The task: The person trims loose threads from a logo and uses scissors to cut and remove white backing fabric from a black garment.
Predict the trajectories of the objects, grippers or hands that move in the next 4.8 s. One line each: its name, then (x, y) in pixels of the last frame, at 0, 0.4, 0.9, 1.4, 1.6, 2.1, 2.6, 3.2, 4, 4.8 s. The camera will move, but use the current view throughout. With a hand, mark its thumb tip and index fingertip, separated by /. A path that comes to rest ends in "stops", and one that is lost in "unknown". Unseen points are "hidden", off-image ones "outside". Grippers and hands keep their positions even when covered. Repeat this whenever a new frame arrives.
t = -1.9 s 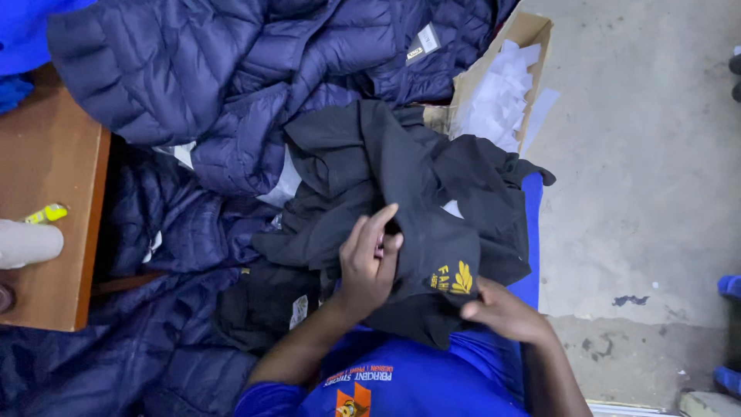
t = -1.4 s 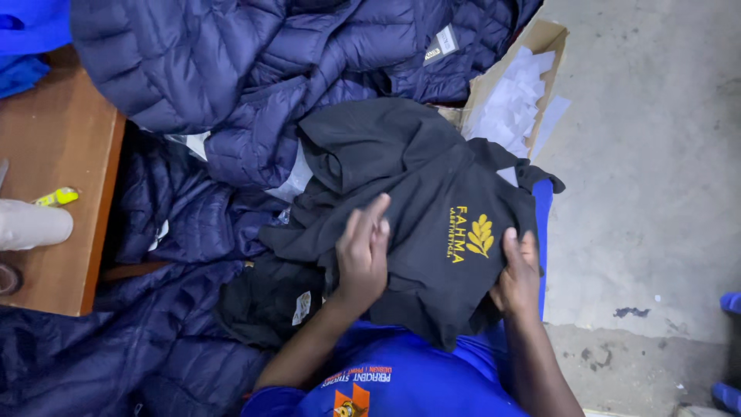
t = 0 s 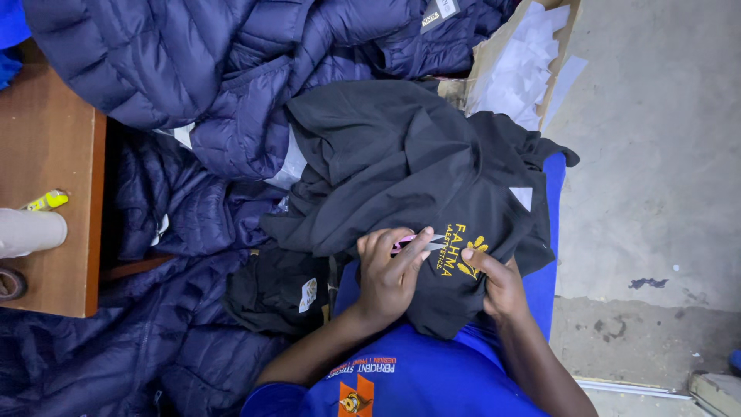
left hand: (426, 252)/(432, 231) (427, 252)/(434, 229) (424, 246)/(431, 232) (426, 248)/(431, 230) (426, 249)/(431, 229) (423, 247)/(431, 232) (422, 243)/(432, 228) (423, 246)/(431, 226) (420, 239)/(429, 227) (429, 246)/(436, 229)
right hand: (462, 253)/(467, 225) (460, 255)/(464, 228) (458, 259)/(462, 231) (459, 261)/(462, 234) (459, 261)/(462, 235) (455, 263)/(460, 235) (453, 263)/(457, 235) (451, 264)/(456, 237) (447, 267)/(452, 240) (460, 248)/(464, 228)

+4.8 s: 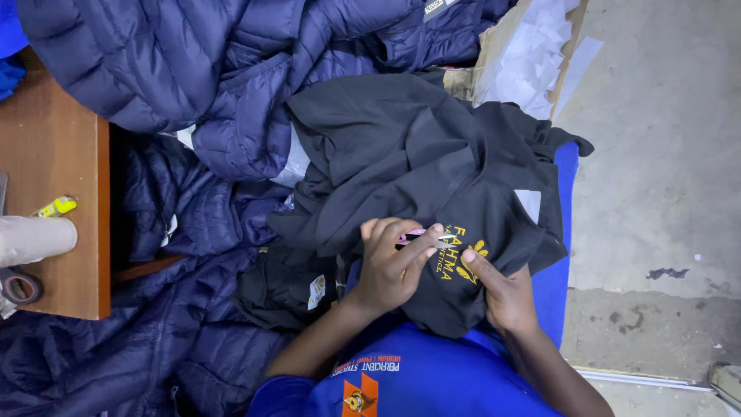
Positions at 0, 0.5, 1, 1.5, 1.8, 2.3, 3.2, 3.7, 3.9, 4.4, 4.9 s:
pink thread snips: (425, 236) (421, 236) (422, 236) (425, 247) (426, 249) (423, 245) (418, 248) stops
left hand: (434, 248)/(441, 231) (428, 246)/(436, 229) (429, 243)/(437, 230) (435, 259)/(442, 238) (430, 253)/(440, 242) (425, 250)/(436, 239) (425, 257)/(432, 237) (423, 259)/(431, 238) (421, 259)/(431, 240) (425, 258)/(432, 242) (420, 251)/(431, 242)
right hand: (466, 249)/(470, 227) (458, 254)/(460, 240) (459, 253)/(464, 234) (477, 248)/(484, 224) (469, 245)/(475, 221) (463, 247)/(471, 223) stops

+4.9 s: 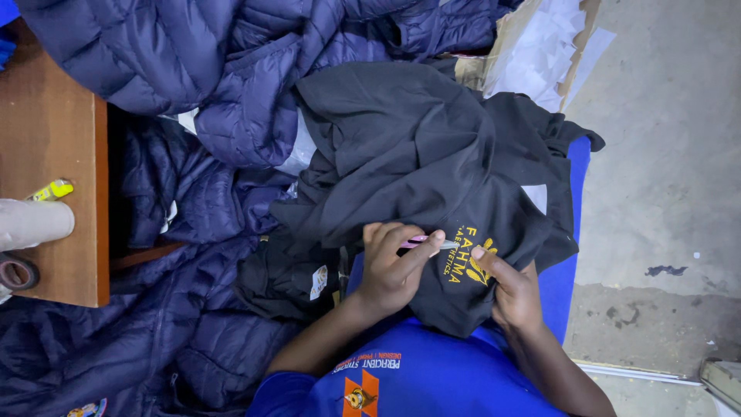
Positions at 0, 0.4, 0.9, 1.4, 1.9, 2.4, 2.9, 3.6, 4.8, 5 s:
pink thread snips: (428, 242) (427, 244) (430, 245) (430, 247) (428, 247) (431, 246) (430, 250) (434, 251) (435, 257) (436, 257)
left hand: (431, 246)/(444, 237) (436, 252)/(444, 234) (438, 257)/(448, 236) (437, 258)/(447, 238) (436, 256)/(444, 239) (438, 250)/(448, 237) (437, 262)/(448, 241) (439, 258)/(450, 244) (440, 267)/(452, 247) (440, 267)/(451, 248)
right hand: (475, 249)/(480, 221) (482, 248)/(487, 222) (478, 249)/(486, 221) (477, 249)/(483, 223) (483, 249)/(487, 228) (480, 250)/(484, 227) (488, 248)/(493, 225) (485, 249)/(488, 224) (506, 252)/(512, 231) (495, 251)/(499, 228)

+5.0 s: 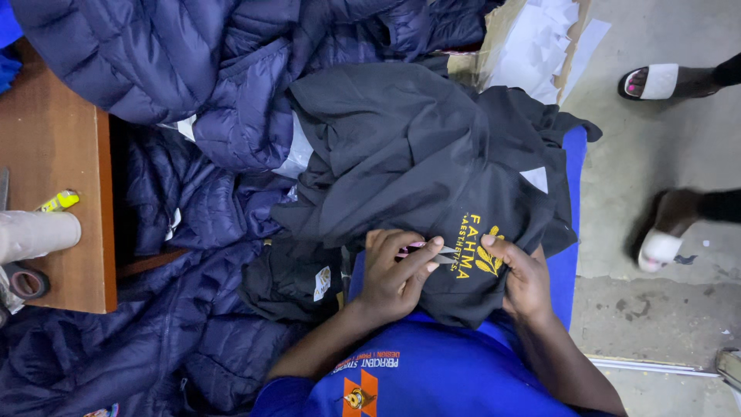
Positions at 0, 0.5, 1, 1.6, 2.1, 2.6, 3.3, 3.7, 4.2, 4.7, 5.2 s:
right hand: (490, 243)/(493, 221) (491, 244)/(492, 222) (483, 241)/(487, 218) (505, 234)/(504, 222) (501, 240)/(503, 226) (501, 243)/(505, 229) (511, 233)/(514, 223) (506, 233)/(511, 226) (511, 236)/(515, 226) stops

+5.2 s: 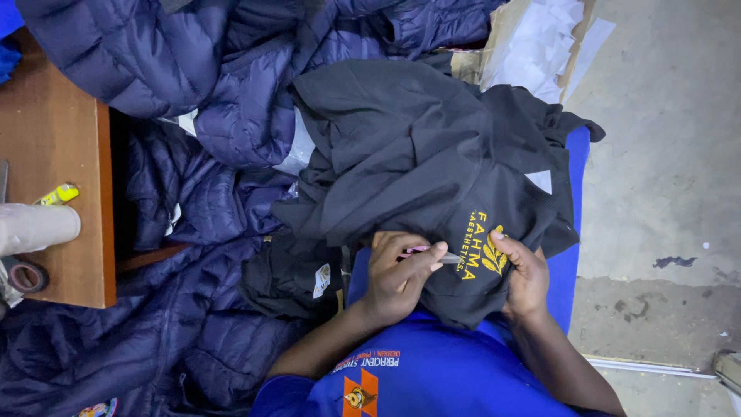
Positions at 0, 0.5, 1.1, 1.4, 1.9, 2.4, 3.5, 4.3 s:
right hand: (513, 235)/(517, 224) (512, 235)/(515, 223) (519, 229)/(522, 218) (517, 231)/(520, 218) (512, 231)/(512, 219) (515, 236)/(514, 223) (484, 233)/(497, 208) (479, 236)/(488, 210)

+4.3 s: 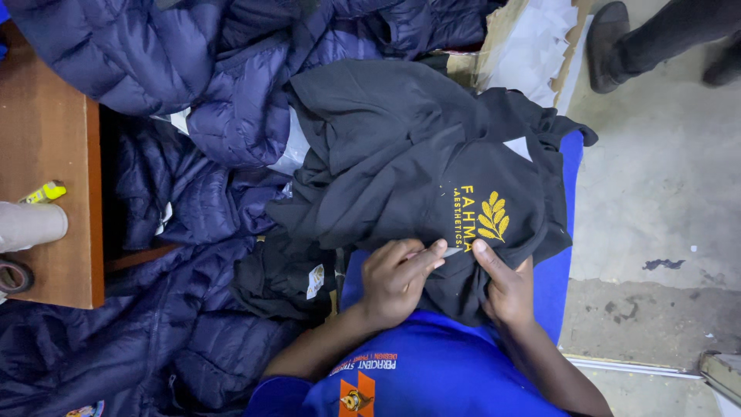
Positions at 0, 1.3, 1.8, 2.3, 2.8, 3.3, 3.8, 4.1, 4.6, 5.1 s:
pink thread snips: (439, 255) (388, 207) (441, 255) (443, 259) (441, 261) (441, 260) (435, 256) (441, 262) (441, 254) (442, 251)
left hand: (437, 261)/(444, 246) (386, 199)/(373, 164) (443, 270)/(445, 242) (446, 269)/(448, 249) (441, 271)/(446, 247) (440, 269)/(444, 250) (432, 263)/(436, 245) (436, 267)/(445, 251) (442, 265)/(445, 240) (439, 259)/(442, 244)
right hand: (473, 240)/(482, 214) (455, 275)/(460, 239) (475, 237)/(479, 218) (476, 242)/(481, 222) (475, 246)/(482, 224) (477, 246)/(482, 221) (479, 247)/(489, 219) (473, 253)/(486, 222) stops

